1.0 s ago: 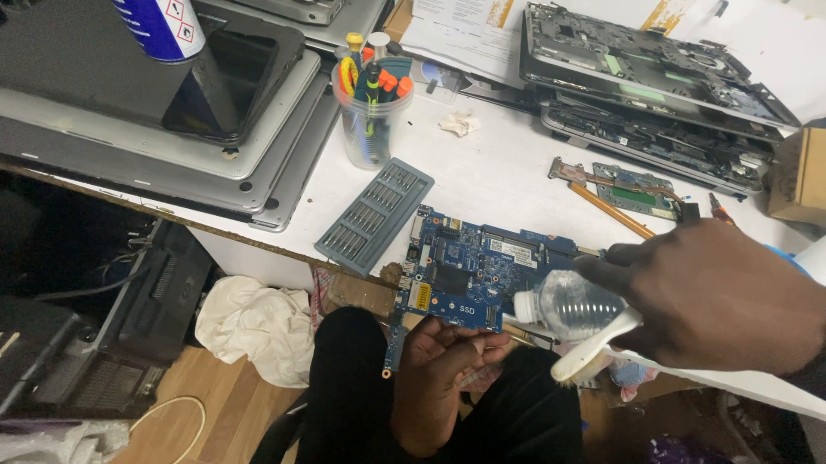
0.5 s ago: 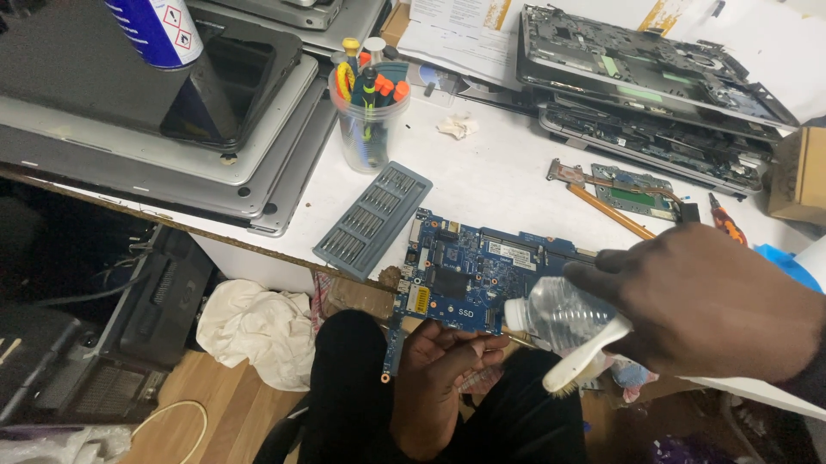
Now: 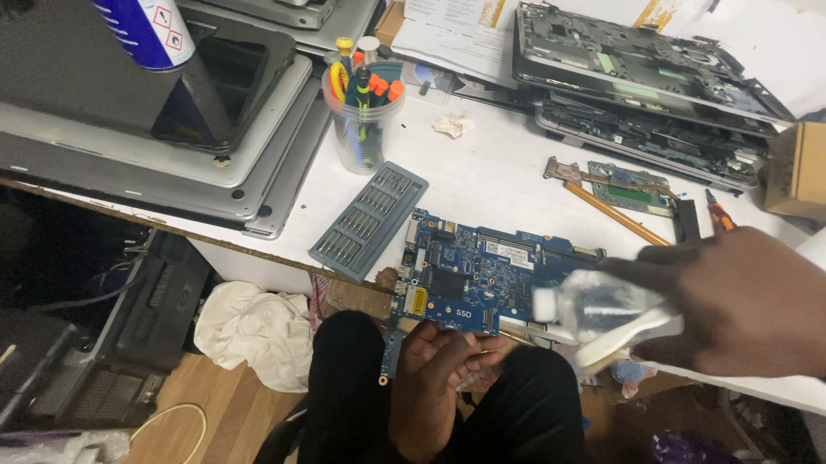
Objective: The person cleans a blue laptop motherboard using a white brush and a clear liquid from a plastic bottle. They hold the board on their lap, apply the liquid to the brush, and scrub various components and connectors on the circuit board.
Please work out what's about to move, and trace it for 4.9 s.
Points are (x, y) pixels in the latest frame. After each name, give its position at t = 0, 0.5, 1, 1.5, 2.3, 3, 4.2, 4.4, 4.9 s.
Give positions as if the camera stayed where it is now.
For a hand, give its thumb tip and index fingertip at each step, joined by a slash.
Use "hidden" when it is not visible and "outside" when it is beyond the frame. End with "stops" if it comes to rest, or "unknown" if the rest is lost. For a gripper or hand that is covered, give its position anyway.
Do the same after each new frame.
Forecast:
blue laptop motherboard: (480, 277) (517, 284) (528, 300) (525, 259) (526, 229) (543, 245) (541, 240) (542, 225) (578, 243)
clear plastic bottle: (604, 307) (786, 269) (811, 287) stops
white cleaning brush: (626, 335) outside (617, 385) (513, 362) (544, 361) (529, 340) (535, 359) (646, 338) (757, 301)
left hand: (469, 330)/(470, 340) (446, 303)/(464, 301) (454, 323)/(458, 334) (469, 308)/(476, 296) (477, 294)/(490, 292) (493, 311)/(528, 309) (480, 304)/(507, 320) (468, 296)/(478, 274) (519, 323)/(541, 304)
right hand: (636, 350)/(599, 263) (771, 278)/(789, 292) (635, 444)/(639, 394) (515, 423)/(525, 365) (545, 406)/(547, 358) (540, 364)/(525, 383) (542, 399)/(538, 361) (597, 369)/(634, 340) (625, 273)/(647, 310)

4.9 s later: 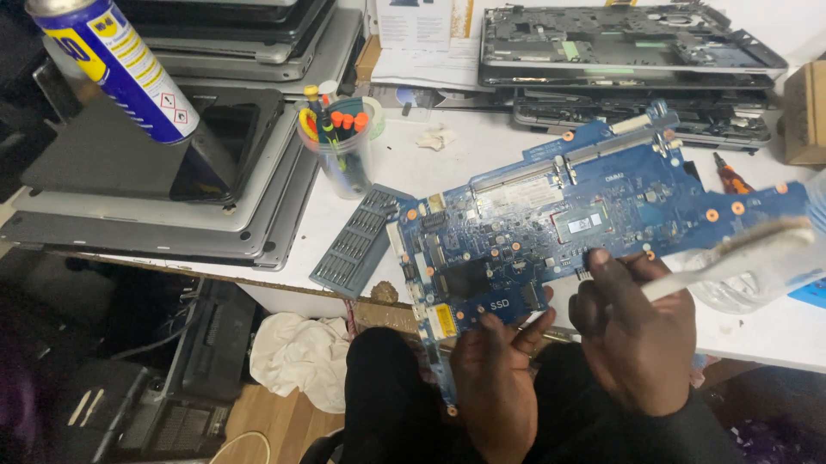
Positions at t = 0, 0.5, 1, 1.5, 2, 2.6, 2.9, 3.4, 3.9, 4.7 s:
blue laptop motherboard: (542, 232) (580, 191) (540, 204) (493, 193) (494, 185) (479, 172) (474, 173) (484, 180) stops
clear plastic bottle: (781, 262) (781, 262) (781, 262) (792, 235) (760, 274) (656, 325) (658, 321) (634, 313) (665, 323) (783, 244)
white cleaning brush: (723, 263) (773, 163) (690, 141) outside (772, 318) (655, 371) (658, 368) (638, 359) (668, 371) (818, 286)
left hand: (494, 316)/(520, 296) (527, 420)/(533, 425) (449, 260)/(482, 232) (420, 256)/(458, 228) (449, 256)/(470, 245) (449, 250)/(470, 234) (448, 253)/(467, 243) (456, 257)/(475, 243) (456, 251)/(470, 225) (465, 254)/(482, 245)
right hand: (592, 254)/(618, 287) (625, 188)/(655, 218) (603, 176)/(627, 201) (780, 237)/(813, 231) (742, 332)/(748, 222) (704, 366)/(659, 294) (712, 358)/(661, 280) (694, 343)/(677, 294) (736, 350)/(692, 297) (752, 285)/(799, 213)

